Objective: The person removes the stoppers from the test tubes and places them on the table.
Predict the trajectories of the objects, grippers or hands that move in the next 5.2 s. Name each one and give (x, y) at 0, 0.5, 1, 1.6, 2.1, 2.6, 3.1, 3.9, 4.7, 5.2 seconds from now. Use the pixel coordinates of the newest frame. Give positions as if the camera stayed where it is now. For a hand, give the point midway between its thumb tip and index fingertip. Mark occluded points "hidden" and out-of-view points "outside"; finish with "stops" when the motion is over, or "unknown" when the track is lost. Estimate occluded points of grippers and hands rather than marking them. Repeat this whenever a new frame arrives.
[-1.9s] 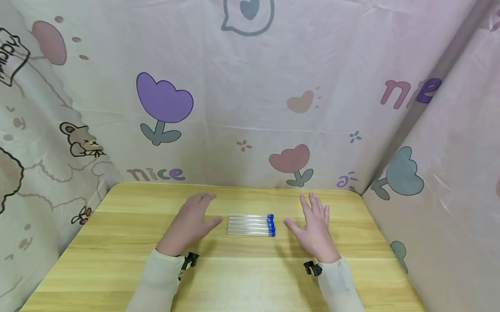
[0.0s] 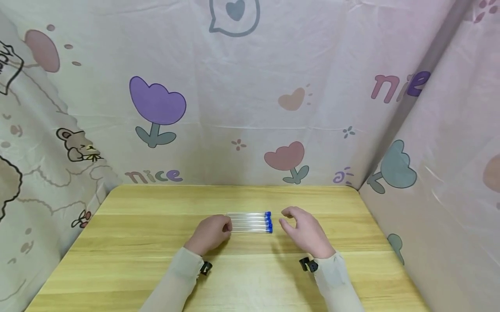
clear test tube: (248, 231) (248, 231) (248, 230) (252, 211) stops
blue stopper: (270, 231) (270, 231) (269, 230) (285, 210) (285, 213) (282, 208) (281, 210) stops
left hand: (225, 236) (223, 234) (224, 234) (222, 217) stops

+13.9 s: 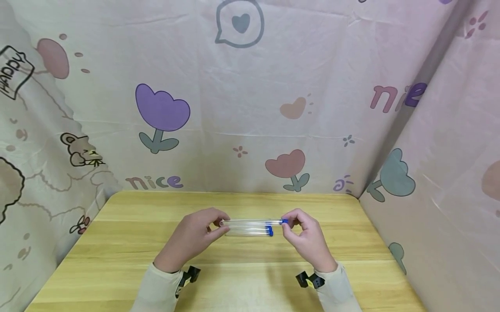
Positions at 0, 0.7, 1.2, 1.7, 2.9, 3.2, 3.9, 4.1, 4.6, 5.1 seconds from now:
clear test tube: (253, 223) (253, 224) (251, 223) (248, 228) (249, 238) stops
blue stopper: (284, 222) (284, 223) (286, 222) (289, 218) (286, 220) (286, 219) (288, 220) (292, 220) (307, 229) (312, 234)
left hand: (223, 228) (224, 229) (223, 231) (226, 236) (224, 241) (217, 230) (209, 229) stops
right hand: (278, 227) (277, 227) (280, 227) (283, 222) (280, 224) (279, 223) (282, 225) (284, 222) (302, 234) (307, 240)

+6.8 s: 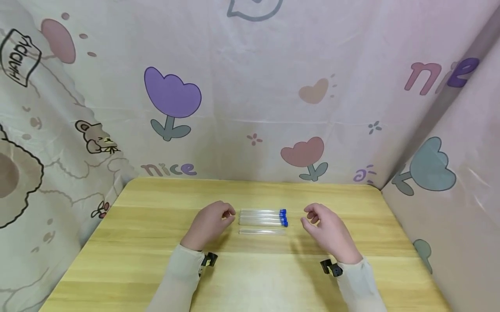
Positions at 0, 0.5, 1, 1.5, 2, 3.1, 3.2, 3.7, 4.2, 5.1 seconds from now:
clear test tube: (261, 223) (261, 223) (262, 223) (261, 222) (262, 210) (267, 201) (266, 201) (269, 206) stops
blue stopper: (285, 224) (285, 224) (285, 224) (284, 223) (289, 212) (299, 201) (299, 202) (302, 206) stops
left hand: (229, 220) (236, 222) (236, 225) (236, 226) (233, 212) (230, 204) (231, 204) (235, 209) stops
right hand: (299, 218) (299, 220) (295, 223) (294, 225) (296, 215) (294, 202) (293, 203) (296, 207) (295, 209) (293, 211)

